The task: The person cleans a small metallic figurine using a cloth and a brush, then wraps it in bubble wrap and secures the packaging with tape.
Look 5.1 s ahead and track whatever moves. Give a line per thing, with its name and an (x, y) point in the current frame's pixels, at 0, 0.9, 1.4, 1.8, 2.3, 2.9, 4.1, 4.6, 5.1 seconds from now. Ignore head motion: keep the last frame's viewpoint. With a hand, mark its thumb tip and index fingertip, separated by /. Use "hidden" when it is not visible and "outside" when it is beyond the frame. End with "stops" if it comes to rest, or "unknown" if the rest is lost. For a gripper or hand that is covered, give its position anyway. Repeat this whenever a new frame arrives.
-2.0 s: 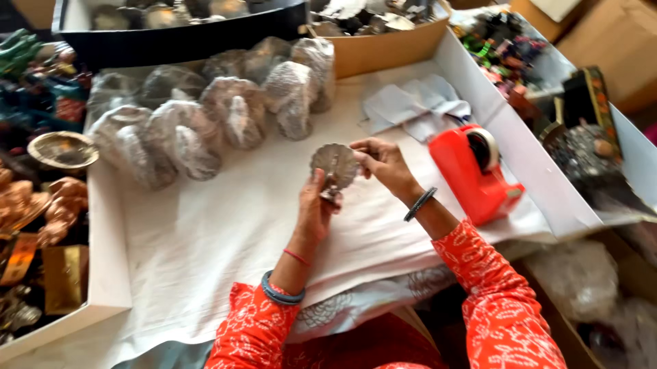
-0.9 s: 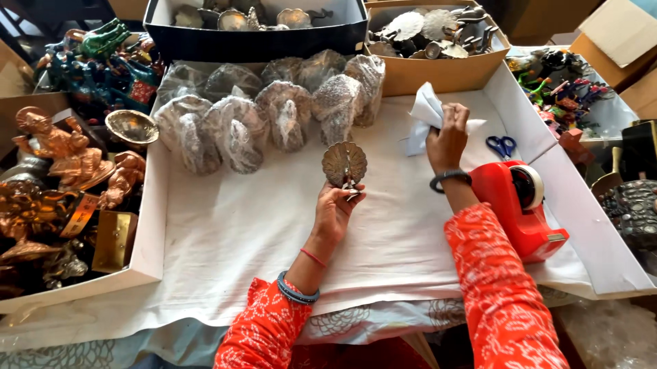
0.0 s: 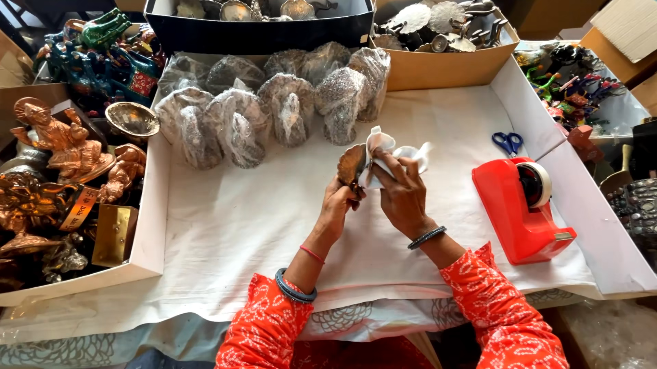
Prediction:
small metal peacock figurine: (352, 169) (365, 176) (369, 179) (354, 174) (355, 177) (359, 185) (346, 174) (351, 176) (371, 181)
white cleaning cloth: (390, 156) (386, 172) (412, 158) (393, 160) (398, 159) (393, 161) (386, 174) (393, 179) (389, 209)
left hand: (352, 192)/(356, 180) (365, 207)/(363, 180) (372, 203)/(368, 176) (359, 188)/(362, 180) (346, 178)/(360, 180) (367, 203)/(366, 181) (333, 175)/(343, 168) (328, 174)/(341, 170) (359, 184)/(364, 179)
right hand: (385, 181)/(371, 163) (366, 206)/(361, 194) (394, 172)/(394, 165) (379, 188)/(372, 173) (382, 187)/(375, 171) (379, 190)/(376, 176) (373, 201)/(357, 190) (406, 179)/(398, 167) (383, 178)/(382, 179)

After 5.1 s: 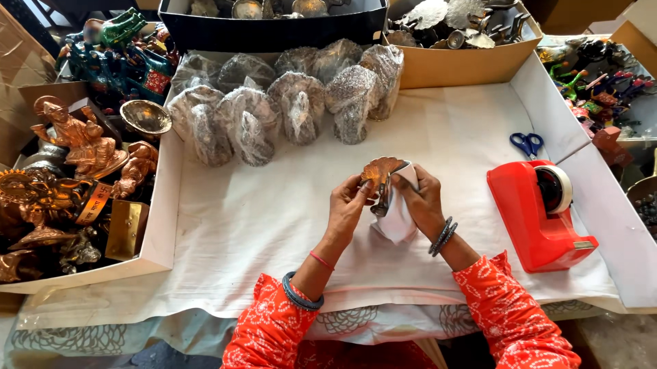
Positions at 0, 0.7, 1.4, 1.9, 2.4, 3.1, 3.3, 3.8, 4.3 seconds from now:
small metal peacock figurine: (382, 179) (356, 164) (363, 168) (365, 166) (355, 165) (368, 170) (378, 180) (391, 170) (385, 173)
white cleaning cloth: (399, 208) (407, 185) (406, 192) (403, 202) (408, 213) (409, 206) (400, 215) (405, 212) (398, 213)
left hand: (369, 182)/(375, 178) (344, 173)/(347, 172) (354, 178)/(356, 175) (357, 179)/(360, 169) (346, 176)/(351, 175) (354, 175)/(358, 172) (365, 180)/(366, 172) (383, 189)/(367, 171) (387, 193)/(371, 182)
right hand: (394, 177)/(393, 177) (382, 199)/(386, 178) (386, 195)/(390, 189) (390, 189)/(392, 188) (406, 195)/(402, 175) (415, 188)/(408, 174) (405, 190)/(400, 170) (407, 178)/(405, 177) (405, 188)/(407, 182)

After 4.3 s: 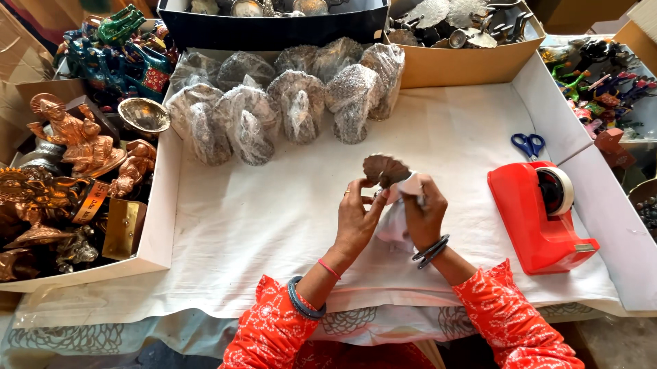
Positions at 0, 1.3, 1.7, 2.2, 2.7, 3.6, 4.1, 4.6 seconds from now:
small metal peacock figurine: (386, 172) (372, 192) (359, 179) (355, 180) (369, 187) (377, 189) (392, 191) (375, 175)
white cleaning cloth: (398, 212) (391, 179) (387, 181) (377, 191) (387, 184) (389, 210) (409, 215) (394, 183)
left hand: (388, 192)/(371, 182) (375, 196)/(384, 206) (362, 189)/(370, 198) (355, 181)/(365, 177) (375, 196)/(381, 209) (372, 196)/(362, 181) (374, 185)/(386, 181) (366, 182)/(378, 176)
right hand: (406, 188)/(408, 181) (395, 199)/(380, 180) (389, 202)/(375, 186) (382, 214)/(370, 205) (385, 210)/(376, 193) (395, 201)/(394, 172) (415, 180)/(413, 173) (401, 193)/(401, 166)

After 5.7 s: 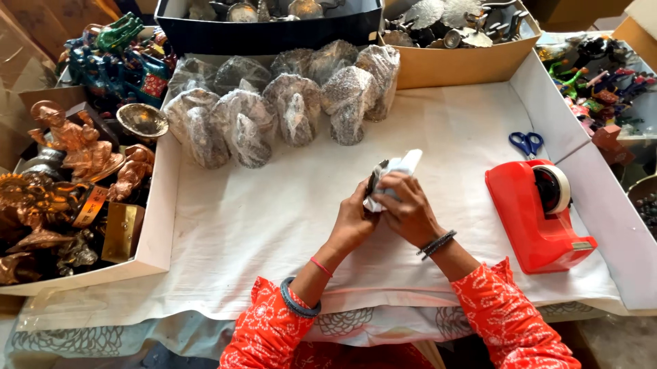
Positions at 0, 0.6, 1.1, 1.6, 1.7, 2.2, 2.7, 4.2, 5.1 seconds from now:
small metal peacock figurine: (375, 182) (381, 187) (362, 171) (365, 173) (361, 171) (369, 175) (386, 179) (370, 187) (365, 186)
white cleaning cloth: (393, 176) (411, 174) (390, 177) (393, 172) (392, 182) (387, 174) (408, 177) (391, 195) (385, 200)
left hand: (378, 213)/(375, 175) (375, 200)/(379, 183) (346, 175)/(360, 172) (349, 175)/(363, 175) (343, 174)/(355, 170) (362, 185)/(368, 172) (377, 190)/(378, 172) (364, 183)/(370, 173) (366, 186)/(372, 176)
right hand: (386, 207)/(376, 195) (415, 181)/(414, 166) (383, 199)/(374, 185) (387, 198)/(374, 182) (380, 206)/(367, 193) (388, 193)/(384, 179) (388, 200)/(383, 188) (389, 198)/(384, 173) (371, 205)/(378, 184)

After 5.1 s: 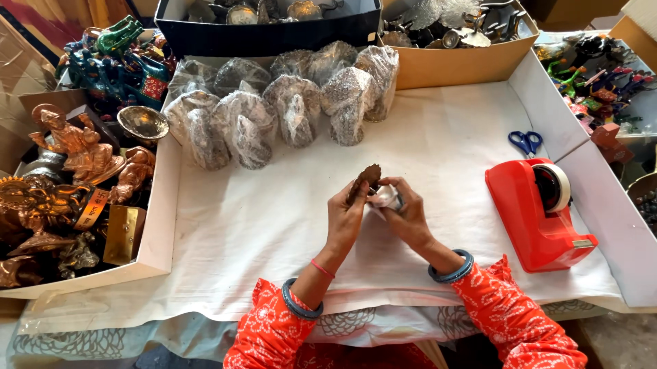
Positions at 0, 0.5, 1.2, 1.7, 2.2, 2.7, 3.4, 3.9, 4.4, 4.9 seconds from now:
small metal peacock figurine: (365, 184) (387, 199) (342, 176) (374, 183) (377, 190) (375, 184) (369, 185) (344, 183) (347, 184) (352, 178)
white cleaning cloth: (385, 199) (391, 223) (396, 200) (390, 202) (388, 225) (386, 218) (378, 226) (371, 231) (375, 217) (378, 227)
left hand: (367, 184)/(373, 175) (385, 201)/(386, 207) (336, 175)/(349, 169) (374, 190)/(376, 170) (372, 189)/(379, 188) (370, 186)/(376, 183) (365, 182)/(372, 181) (331, 171)/(340, 169) (332, 171)/(339, 172) (337, 172)/(347, 162)
right hand: (371, 203)/(378, 183) (382, 201)/(376, 197) (365, 219)/(357, 204) (379, 198)/(392, 180) (389, 214)/(375, 205) (373, 207)/(381, 181) (366, 211)/(380, 185) (373, 222)/(370, 208) (381, 207)/(379, 187) (375, 215)/(369, 205)

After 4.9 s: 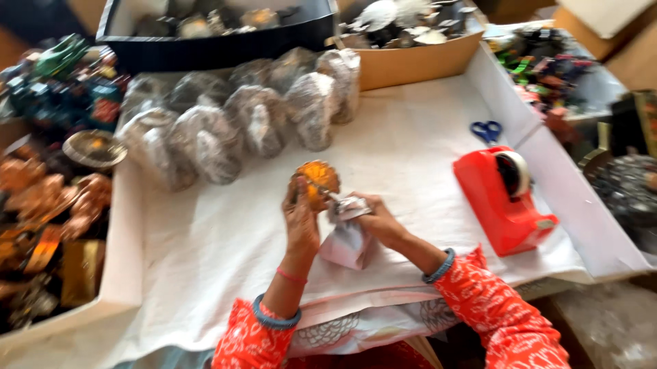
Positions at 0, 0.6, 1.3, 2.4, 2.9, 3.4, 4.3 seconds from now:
small metal peacock figurine: (317, 184) (336, 188) (336, 196) (332, 179) (337, 179) (340, 179) (334, 171)
white cleaning cloth: (348, 231) (419, 166) (431, 161) stops
left hand: (301, 181)/(311, 169) (337, 190)/(331, 185) (333, 198)/(334, 178) (318, 186)/(318, 175) (324, 187)/(322, 185) (321, 192)/(319, 176) (325, 187)/(324, 179)
right hand: (345, 218)/(338, 209) (417, 178)/(419, 144) (346, 198)/(341, 189) (342, 180)/(336, 173) (351, 181)/(350, 178) (363, 179)/(362, 162) outside

